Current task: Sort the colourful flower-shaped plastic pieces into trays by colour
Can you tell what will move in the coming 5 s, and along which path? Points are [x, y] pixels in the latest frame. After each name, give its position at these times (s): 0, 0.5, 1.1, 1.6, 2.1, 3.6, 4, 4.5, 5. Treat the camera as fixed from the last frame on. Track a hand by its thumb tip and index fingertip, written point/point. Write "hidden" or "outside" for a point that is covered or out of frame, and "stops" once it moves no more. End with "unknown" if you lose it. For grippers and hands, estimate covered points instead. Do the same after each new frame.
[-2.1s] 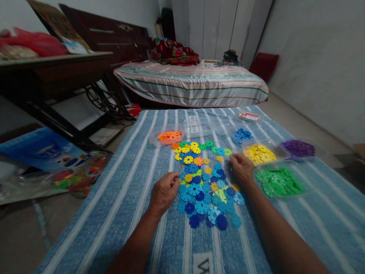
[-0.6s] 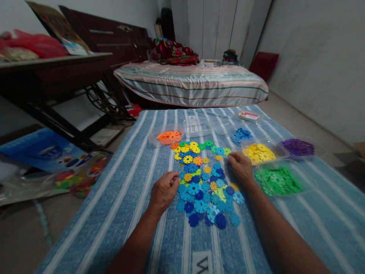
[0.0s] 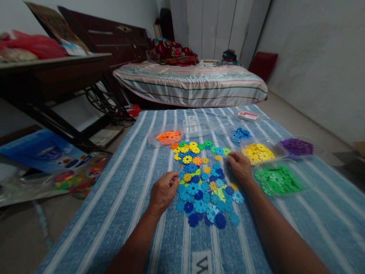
left hand: [178, 179]/[179, 177] [179, 177]/[179, 177] [190, 160]/[186, 160] [190, 156]/[187, 155] [239, 144]/[240, 142] [241, 145]/[240, 143] [215, 171]/[215, 162] [215, 171]/[217, 168] [214, 163]/[210, 168]

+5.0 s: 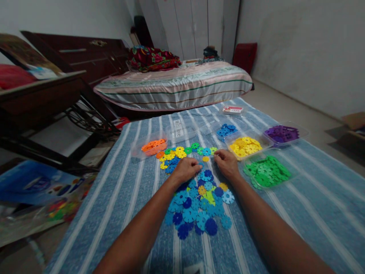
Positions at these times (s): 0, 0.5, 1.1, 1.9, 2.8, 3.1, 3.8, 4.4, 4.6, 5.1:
light blue flower-shaped plastic piece: hidden hidden hidden [195, 163] [175, 136] stops
left hand: [201, 168]/[198, 174] [183, 133]/[183, 134] [206, 181]/[202, 176] [198, 169]/[193, 171] [191, 163]/[190, 165] [197, 173]/[197, 175] [199, 180]/[201, 181] [189, 186]/[195, 184] [190, 186]/[194, 184] [192, 184]/[194, 183]

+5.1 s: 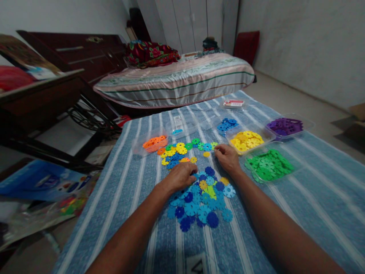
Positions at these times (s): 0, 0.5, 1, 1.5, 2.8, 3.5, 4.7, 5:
left hand: [193, 179]/[194, 179] [193, 180]/[198, 177] [196, 180]/[198, 179] [197, 177]/[199, 177] [202, 173]/[203, 172] [205, 178]/[198, 177] [198, 157]/[196, 159] [209, 186]/[210, 183]

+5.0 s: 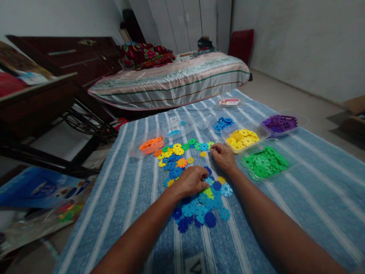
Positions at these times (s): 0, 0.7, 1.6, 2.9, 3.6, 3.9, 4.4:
left hand: [206, 187]/[207, 183] [207, 175]/[198, 176] [182, 155]/[181, 156] [184, 149]/[186, 149] [171, 131]/[173, 132] [184, 170]/[183, 176] [195, 199]/[193, 197]

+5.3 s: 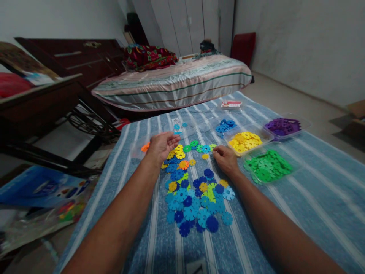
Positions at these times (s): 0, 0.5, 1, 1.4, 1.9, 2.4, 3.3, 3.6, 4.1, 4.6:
light blue flower-shaped plastic piece: hidden hidden hidden hidden hidden hidden [197, 204] [191, 192] hidden hidden
left hand: [174, 134]/[174, 134] [191, 184]/[190, 188] [194, 196]/[194, 195] [192, 197]/[192, 194] [187, 157]/[182, 159] [195, 172]/[191, 174] [195, 210]/[194, 208] [196, 188]/[187, 189] [191, 162]/[188, 163] [190, 199]/[190, 199]

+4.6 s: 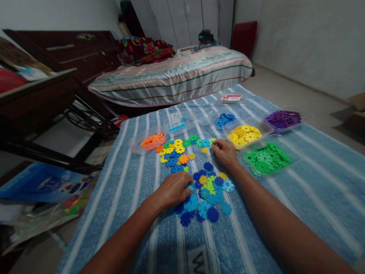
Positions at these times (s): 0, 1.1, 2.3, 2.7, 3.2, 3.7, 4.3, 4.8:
left hand: [189, 192]/[189, 192] [188, 196]/[187, 192] [189, 151]/[187, 153] [186, 191]/[188, 190] [196, 192]/[190, 193] [167, 132]/[166, 134] [192, 181]/[188, 183] [192, 208]/[193, 199]

